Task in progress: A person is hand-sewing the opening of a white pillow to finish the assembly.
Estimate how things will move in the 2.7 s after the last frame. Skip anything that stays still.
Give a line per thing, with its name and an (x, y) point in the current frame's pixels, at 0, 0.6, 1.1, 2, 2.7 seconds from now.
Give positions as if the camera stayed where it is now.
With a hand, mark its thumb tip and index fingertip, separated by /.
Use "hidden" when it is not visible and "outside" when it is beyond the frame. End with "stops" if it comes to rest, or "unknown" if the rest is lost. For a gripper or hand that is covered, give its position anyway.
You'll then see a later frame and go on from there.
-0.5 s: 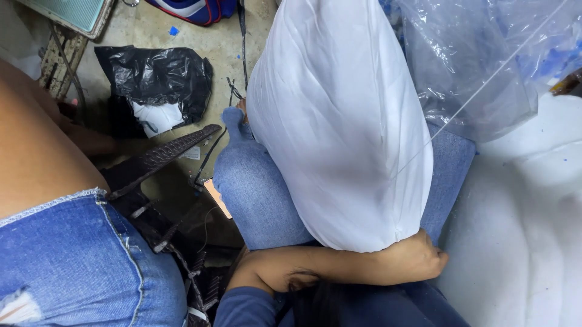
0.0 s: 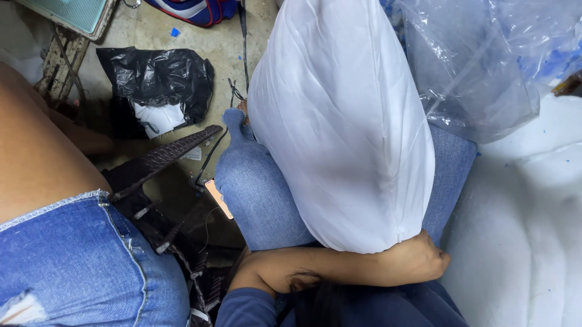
white pillow: (340, 127) (339, 125) (342, 125) (359, 136) (346, 133)
sewing needle with white thread: hidden hidden hidden (429, 198) (389, 175)
left hand: (408, 250)/(423, 264) (414, 246)/(425, 260) (409, 246)/(425, 261) (421, 190)/(400, 136) (408, 181)/(385, 128)
right hand: (524, 15)/(500, 51) (377, 183)/(413, 174) (470, 147)/(429, 113) (438, 205)/(436, 197) (396, 191)/(387, 184)

